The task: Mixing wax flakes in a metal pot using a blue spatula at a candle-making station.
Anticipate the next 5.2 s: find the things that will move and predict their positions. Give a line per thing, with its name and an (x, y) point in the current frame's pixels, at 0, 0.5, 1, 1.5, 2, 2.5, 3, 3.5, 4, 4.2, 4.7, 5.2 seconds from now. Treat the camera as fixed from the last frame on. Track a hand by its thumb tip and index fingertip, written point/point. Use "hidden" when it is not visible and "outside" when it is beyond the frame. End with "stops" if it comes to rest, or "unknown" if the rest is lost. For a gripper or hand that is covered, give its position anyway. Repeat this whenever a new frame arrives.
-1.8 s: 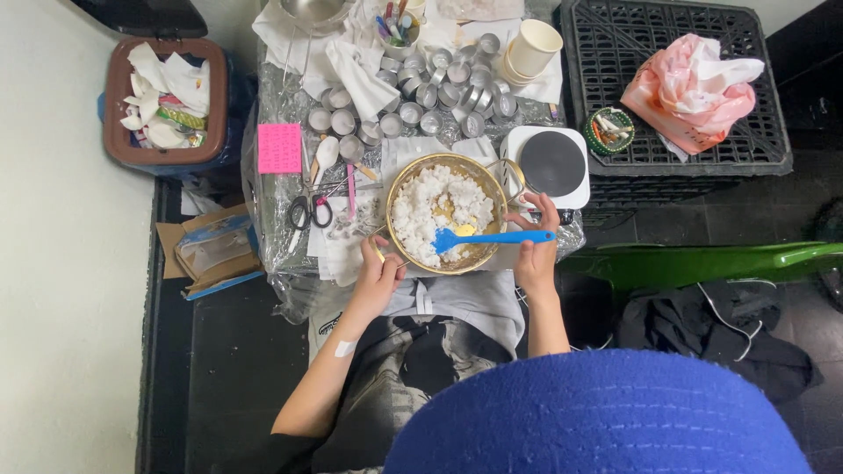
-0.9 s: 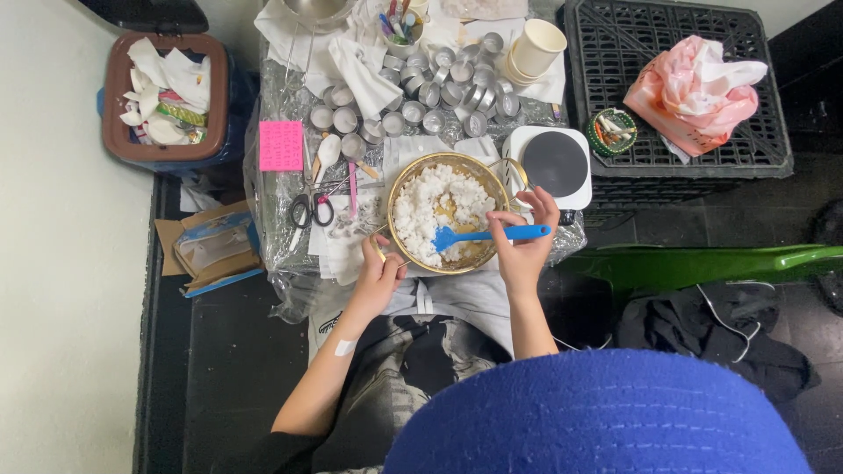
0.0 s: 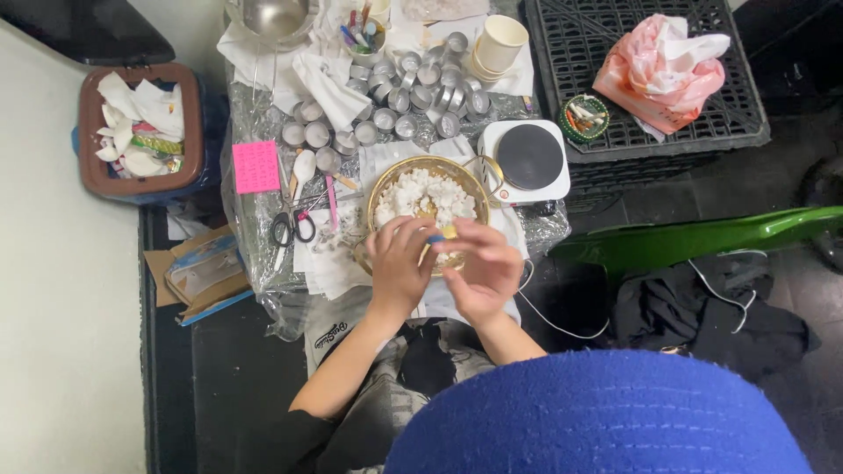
blue spatula: (435, 240) (401, 249) (399, 250) (413, 251) (498, 215) (468, 247) (457, 250) (470, 252) (476, 230) (447, 243) (453, 228) (468, 204)
left hand: (440, 247)/(436, 230) (413, 252)/(411, 240) (412, 251)/(410, 240) (423, 253)/(418, 238) (379, 245)/(351, 219) (364, 249)/(363, 231) (364, 250)/(364, 231) (365, 249)/(367, 230) stops
right hand: (444, 258)/(480, 234) (490, 239)/(497, 228) (498, 220)/(503, 215) (442, 248)/(444, 215) (537, 218)/(523, 226) (498, 244)/(492, 255) (487, 242)/(482, 258) (493, 229)/(485, 254) (528, 233)/(498, 238) (465, 251)/(461, 256) (475, 227)/(465, 241) (499, 183)/(480, 211)

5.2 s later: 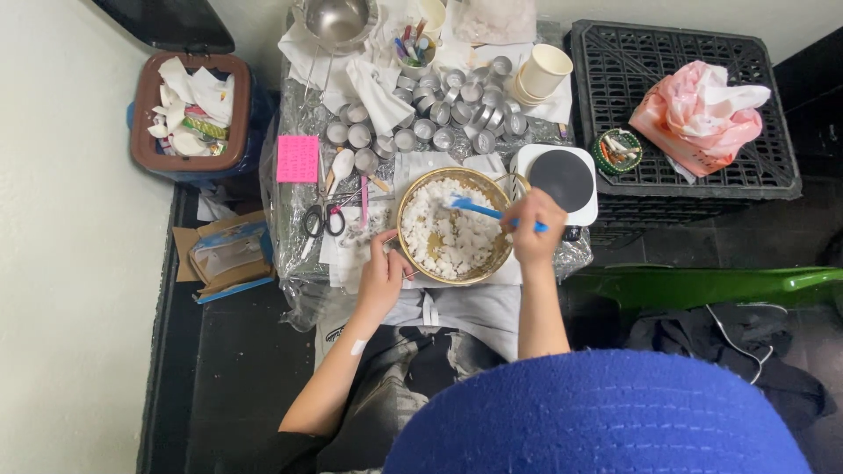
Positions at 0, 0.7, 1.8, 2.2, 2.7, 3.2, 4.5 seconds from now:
blue spatula: (497, 213) (447, 227) (508, 254) (515, 222) (524, 220) (523, 209) (509, 250)
right hand: (529, 195)/(507, 222) (464, 208)/(465, 237) (529, 230)/(523, 261) (560, 198)/(532, 226) (566, 197)/(540, 226) (558, 178)/(542, 212) (505, 258)/(522, 255)

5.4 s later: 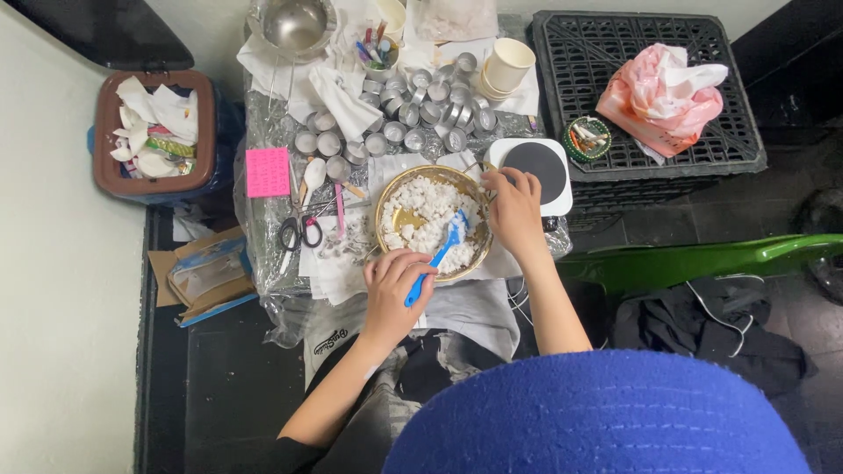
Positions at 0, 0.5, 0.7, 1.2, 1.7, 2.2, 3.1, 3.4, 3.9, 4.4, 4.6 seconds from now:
blue spatula: (437, 258) (434, 257) (434, 256) (433, 258) (433, 253) (431, 254) (418, 250) stops
left hand: (432, 280)/(432, 273) (428, 277)/(429, 271) (428, 276)/(429, 270) (428, 276)/(429, 268) (424, 275)/(424, 267) (421, 276)/(423, 268) (402, 276)/(385, 256) (405, 273)/(395, 258) stops
right hand: (499, 202)/(485, 178) (515, 234)/(490, 207) (518, 241)/(492, 211) (500, 237)/(499, 212) (491, 221)/(494, 200) (500, 223)/(508, 199) (475, 220)/(491, 192) (467, 211)/(476, 181) (469, 210)/(480, 196) (454, 215)/(455, 208) (468, 210)/(463, 181)

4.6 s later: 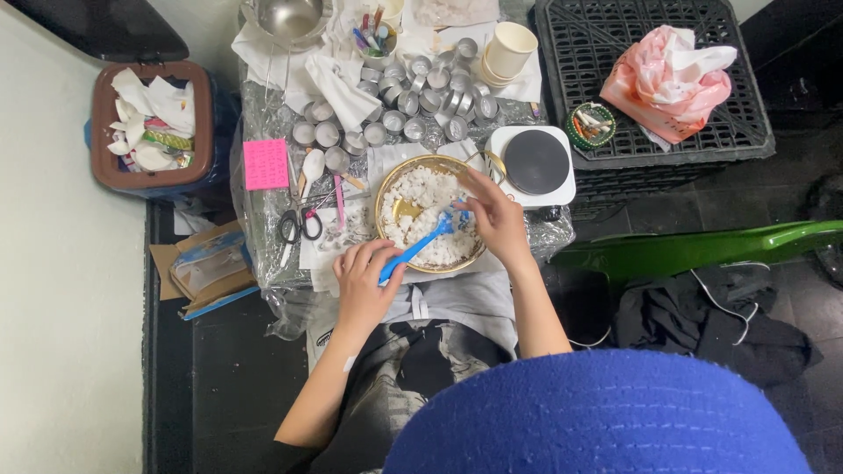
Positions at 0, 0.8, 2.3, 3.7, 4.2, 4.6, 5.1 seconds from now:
left hand: (404, 266)/(399, 254) (411, 276)/(398, 257) (412, 276)/(402, 257) (426, 267)/(416, 251) (423, 267)/(414, 253) (421, 267)/(412, 252) (421, 262)/(413, 240)
right hand: (473, 202)/(468, 172) (492, 238)/(493, 225) (488, 227)/(491, 225) (469, 222)/(467, 216) (455, 217)/(455, 209) (460, 209)/(450, 208) (459, 228)/(444, 195)

